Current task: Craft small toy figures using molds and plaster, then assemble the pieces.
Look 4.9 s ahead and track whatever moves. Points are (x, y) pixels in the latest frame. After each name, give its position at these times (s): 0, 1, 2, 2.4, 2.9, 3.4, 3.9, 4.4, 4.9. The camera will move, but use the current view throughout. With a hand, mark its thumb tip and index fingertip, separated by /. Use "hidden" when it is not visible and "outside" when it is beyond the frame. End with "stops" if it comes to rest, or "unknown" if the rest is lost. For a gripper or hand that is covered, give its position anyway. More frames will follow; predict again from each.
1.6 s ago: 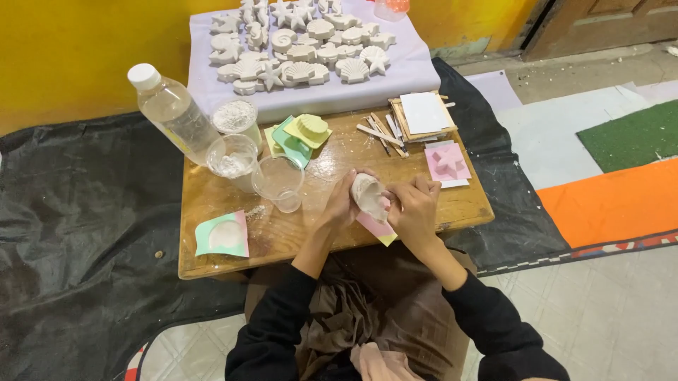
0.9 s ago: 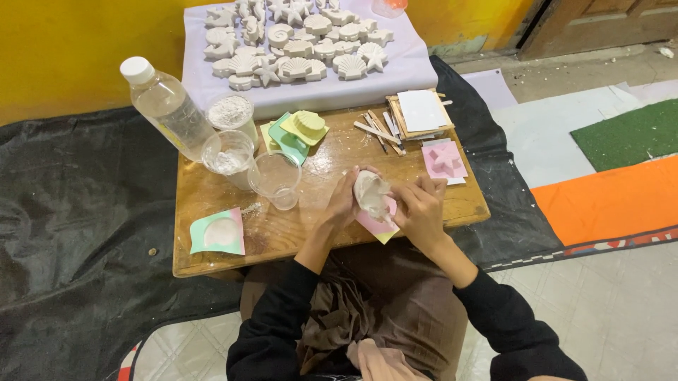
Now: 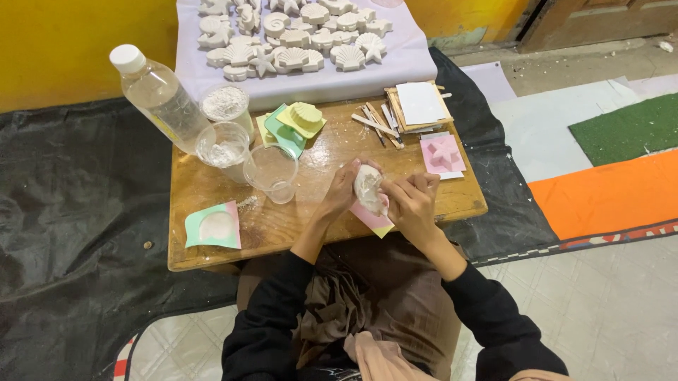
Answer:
small clear plastic mixing cup: (369, 187) (370, 186) (374, 192) (370, 188) (342, 176) (347, 176) (335, 186) stops
wooden stirring stick: (379, 188) (381, 198) (384, 203) (393, 211) (383, 211) (392, 216) (394, 217) (397, 217) (399, 208)
left hand: (358, 159)/(378, 164) (366, 159)/(382, 166) (372, 163)/(386, 169) (367, 160)/(379, 165) (330, 187)/(331, 164) (363, 198)/(333, 169) (353, 201)/(319, 174) (355, 213)/(345, 204) (362, 224)/(357, 217)
right hand: (393, 183)/(381, 189) (397, 196)/(385, 197) (403, 202)/(387, 200) (414, 216)/(399, 215) (405, 219)/(389, 214) (418, 220)/(398, 218) (420, 222)/(403, 222) (414, 214)/(407, 218) (400, 196)/(405, 201)

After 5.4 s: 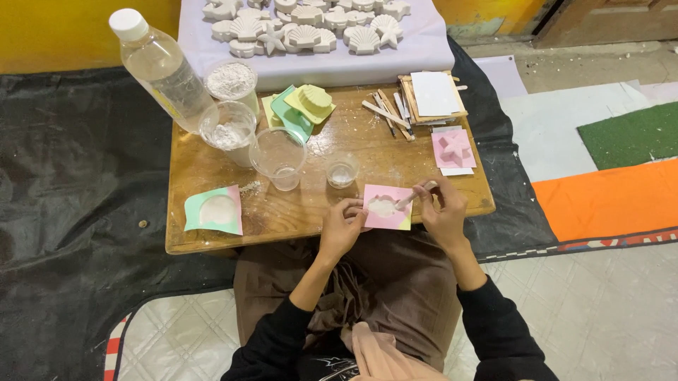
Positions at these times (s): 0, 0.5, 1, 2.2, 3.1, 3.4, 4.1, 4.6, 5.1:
left hand: (364, 209)/(361, 200) (365, 213)/(362, 204) (371, 223)/(367, 218) (371, 217)/(369, 212) (369, 217)/(368, 210) (370, 217)/(368, 211) stops
right hand: (416, 183)/(419, 188) (413, 193)/(413, 199) (404, 195)/(407, 198) (419, 188)/(421, 197) (430, 180)/(430, 182) (441, 184)/(443, 187) (421, 196)/(425, 197) (423, 197)/(424, 201) (422, 191)/(420, 197)

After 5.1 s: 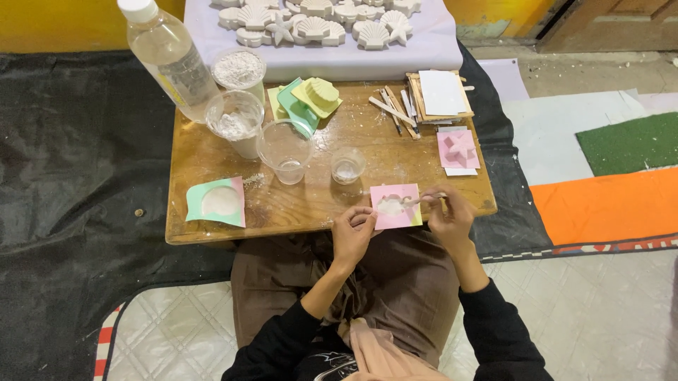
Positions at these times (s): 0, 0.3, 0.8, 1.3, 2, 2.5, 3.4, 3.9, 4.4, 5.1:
wooden stirring stick: (423, 199) (419, 197) (408, 195) (405, 198) (414, 199) (416, 197) (416, 205) (417, 207) (421, 213) (423, 211)
right hand: (428, 188)/(425, 194) (423, 187)/(420, 192) (408, 190)/(403, 192) (411, 190)/(401, 190) (426, 194)/(417, 189) (427, 191)/(415, 186) (419, 194)/(410, 188) (432, 206)/(418, 206) (444, 211)/(426, 213) (446, 220)/(427, 223)

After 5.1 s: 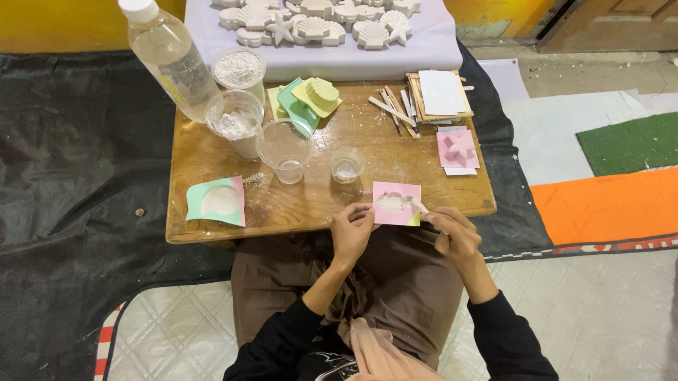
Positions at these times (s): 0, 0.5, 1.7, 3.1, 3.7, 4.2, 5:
small clear plastic mixing cup: (345, 167) (345, 167) (348, 167) (293, 196) stops
wooden stirring stick: (422, 207) (420, 205) (362, 165) (312, 195) stops
pink silicone mold with yellow corner: (396, 203) (396, 204) (395, 200) (400, 197) (388, 192) (379, 189) (379, 186)
left hand: (373, 211)/(371, 202) (374, 211)/(372, 204) (345, 188)/(319, 169) (376, 202)/(369, 182) (376, 197)/(369, 194) (366, 194)/(355, 191) (364, 189)/(362, 184)
right hand: (444, 216)/(426, 219) (442, 200)/(425, 205) (354, 171)/(362, 151) (417, 198)/(417, 195) (408, 187)/(422, 162) (398, 187)/(409, 164) (394, 185)/(399, 179)

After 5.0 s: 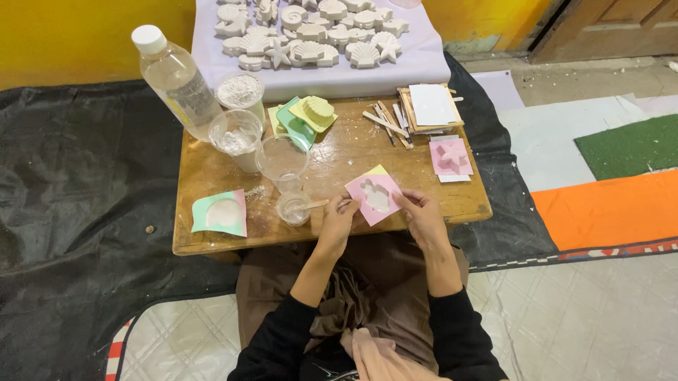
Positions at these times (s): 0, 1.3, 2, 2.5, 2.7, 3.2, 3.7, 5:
pink silicone mold with yellow corner: (375, 195) (374, 201) (380, 196) (379, 195) (382, 194) (381, 194) (383, 205) (384, 217)
left hand: (361, 198)/(360, 194) (358, 200)/(357, 205) (363, 194)/(369, 196) (361, 195)/(366, 197) (366, 196)/(369, 195) (360, 196)/(368, 194) (369, 201)/(370, 187) (364, 203)/(364, 207)
right hand: (390, 194)/(394, 187) (394, 198)/(396, 204) (394, 194)/(397, 197) (393, 196)/(395, 197) (394, 195)/(394, 192) (397, 194)/(393, 190) (399, 195)/(392, 194) (397, 199)/(398, 209)

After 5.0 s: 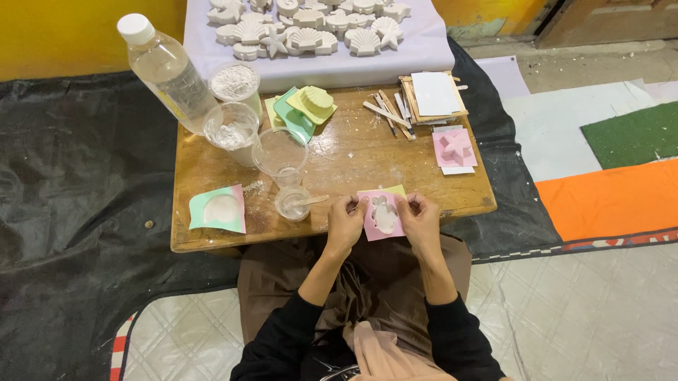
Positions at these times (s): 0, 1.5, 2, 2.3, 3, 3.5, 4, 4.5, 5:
pink silicone mold with yellow corner: (383, 213) (389, 195) (392, 194) (390, 193) (375, 181) (374, 179) (372, 181) (367, 184) (382, 178)
white square card: (434, 93) (434, 93) (434, 93) (434, 93) (434, 93) (432, 87) (384, 130) (376, 167) (371, 189)
left hand: (363, 198)/(363, 202) (370, 194)/(372, 189) (371, 198)/(375, 191) (368, 198)/(373, 190) (366, 188)/(362, 179) (364, 196)/(354, 181) (366, 202)/(357, 187) (363, 193)/(358, 198) (358, 194)/(330, 182)
right hand: (396, 194)/(397, 204) (400, 204)/(401, 205) (398, 205)/(398, 211) (397, 205)/(397, 210) (436, 143)/(440, 141) (422, 109)/(454, 96) (396, 154)/(393, 146) (388, 190)/(382, 175) (368, 221)/(373, 200)

